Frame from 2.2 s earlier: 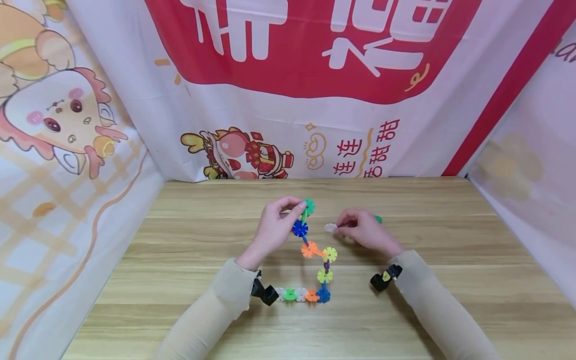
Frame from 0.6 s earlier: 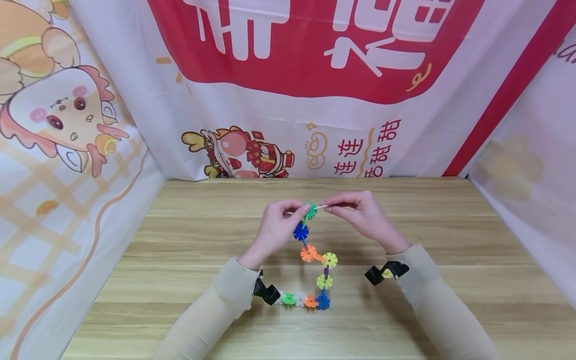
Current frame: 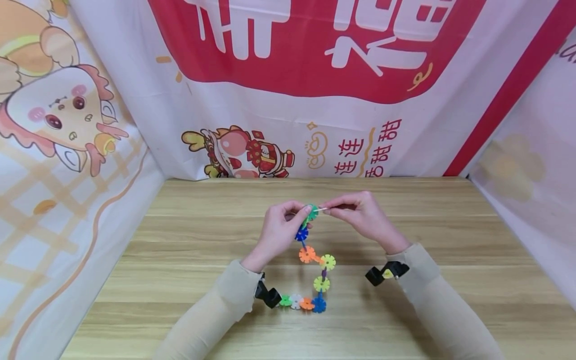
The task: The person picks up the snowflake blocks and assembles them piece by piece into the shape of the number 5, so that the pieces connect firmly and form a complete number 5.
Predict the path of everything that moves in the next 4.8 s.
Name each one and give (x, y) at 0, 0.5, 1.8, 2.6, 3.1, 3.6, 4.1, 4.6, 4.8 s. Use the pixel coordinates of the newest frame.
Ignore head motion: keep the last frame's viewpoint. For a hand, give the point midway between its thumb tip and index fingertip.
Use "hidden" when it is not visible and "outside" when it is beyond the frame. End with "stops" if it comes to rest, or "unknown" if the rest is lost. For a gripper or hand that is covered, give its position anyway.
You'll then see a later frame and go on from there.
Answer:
multicolored snowflake block chain: (310, 256) (308, 251) (309, 251) (309, 251) (309, 252) (307, 254) (305, 252) (309, 252) (322, 257)
orange snowflake block: hidden (358, 214) (352, 212) (340, 202) (330, 202) (328, 205) (324, 202) (327, 202) (329, 199)
right hand: (320, 208) (350, 202) (349, 211) (337, 199) (328, 196) (323, 198) (320, 196) (326, 196) (330, 195)

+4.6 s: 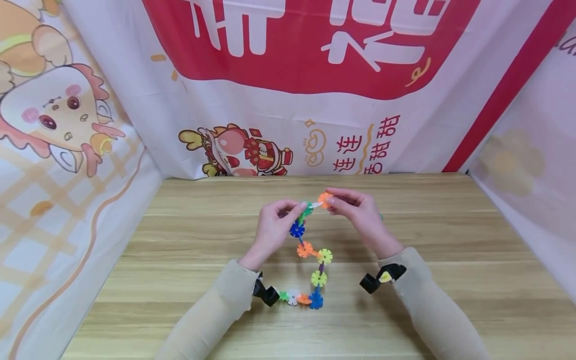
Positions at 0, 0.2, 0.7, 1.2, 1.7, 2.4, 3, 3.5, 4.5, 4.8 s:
multicolored snowflake block chain: (308, 250) (320, 255) (317, 257) (314, 256) (314, 257) (314, 256) (315, 257) stops
white snowflake block: (316, 205) (320, 204) (306, 211) (304, 210) (304, 211) (305, 211) (305, 211) (304, 212) (302, 214) (301, 216)
orange snowflake block: (325, 200) (327, 196) (314, 201) (310, 201) (311, 202) (311, 202) (311, 202) (310, 203) (310, 206) (310, 208)
blue snowflake block: (363, 224) (363, 224) (363, 224) (363, 224) (362, 223) (332, 202) (322, 202) (320, 203) stops
right hand: (324, 194) (328, 192) (317, 195) (356, 215) (357, 222) (330, 202) (323, 203) (321, 205) (364, 201) (373, 215)

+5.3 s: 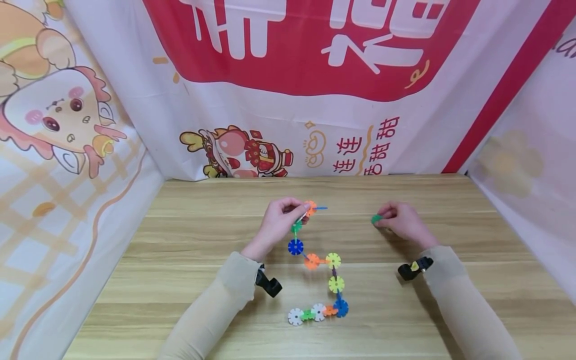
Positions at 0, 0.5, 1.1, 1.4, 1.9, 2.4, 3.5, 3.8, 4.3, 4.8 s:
green snowflake block: (376, 220) (357, 213) (337, 208) (334, 207) stops
left hand: (305, 206) (305, 206) (305, 206) (305, 206) (306, 207) (306, 206) (316, 213) stops
right hand: (371, 219) (353, 211) (334, 204) (332, 204) (331, 204) stops

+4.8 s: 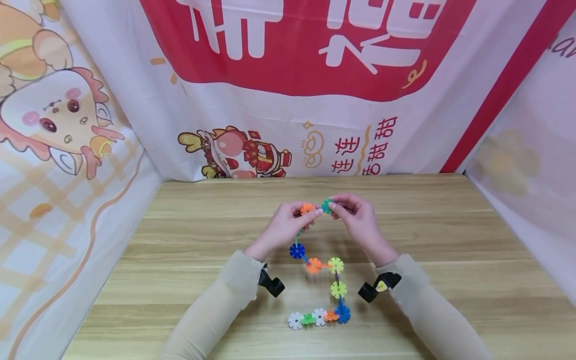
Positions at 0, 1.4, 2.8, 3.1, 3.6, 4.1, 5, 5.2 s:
multicolored snowflake block chain: (317, 266) (300, 265) (303, 265) (305, 264) (308, 246) (305, 239) stops
white snowflake block: hidden hidden hidden hidden (301, 203) (298, 195) (287, 207) (287, 210)
orange snowflake block: (308, 210) (286, 210) (298, 212) (299, 211) (309, 194) (305, 187) (292, 202) (293, 207)
blue snowflake block: (319, 209) (299, 208) (309, 211) (310, 209) (319, 196) (315, 188) (301, 202) (301, 205)
green snowflake block: (328, 207) (373, 187) (320, 213) (320, 211) (330, 195) (325, 187) (309, 202) (309, 206)
left hand: (315, 213) (294, 214) (307, 215) (308, 212) (301, 194) (298, 188) (286, 197) (287, 203)
right hand: (325, 201) (365, 184) (318, 208) (319, 206) (330, 196) (309, 267) (309, 280) (313, 272)

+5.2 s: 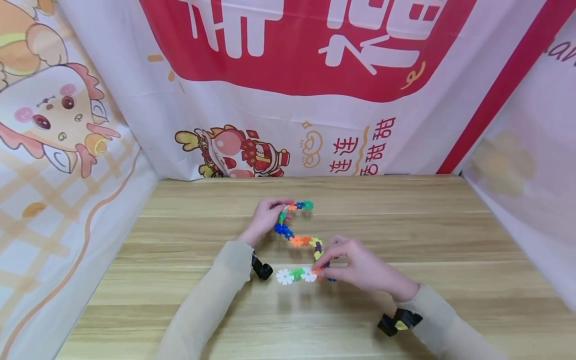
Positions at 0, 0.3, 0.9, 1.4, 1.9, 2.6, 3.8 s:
multicolored snowflake block chain: (301, 241) (307, 235) (316, 226) (320, 223) (325, 218) (319, 217) (313, 221)
white snowflake block: (285, 210) (287, 214) (295, 228) (302, 241) (318, 242) (322, 240) (324, 266)
orange snowflake block: (292, 207) (293, 213) (302, 229) (309, 244) (323, 249) (321, 248) (315, 273)
blue snowflake block: (300, 205) (301, 211) (311, 229) (319, 246) (331, 257) (320, 258) (305, 275)
green snowflake block: (308, 206) (310, 210) (320, 230) (329, 248) (339, 263) (317, 269) (295, 275)
left hand: (286, 203) (286, 208) (294, 219) (298, 233) (291, 198) (311, 196) (287, 177)
right hand: (311, 272) (317, 249) (325, 196) (330, 179) (333, 176) (320, 181) (327, 236)

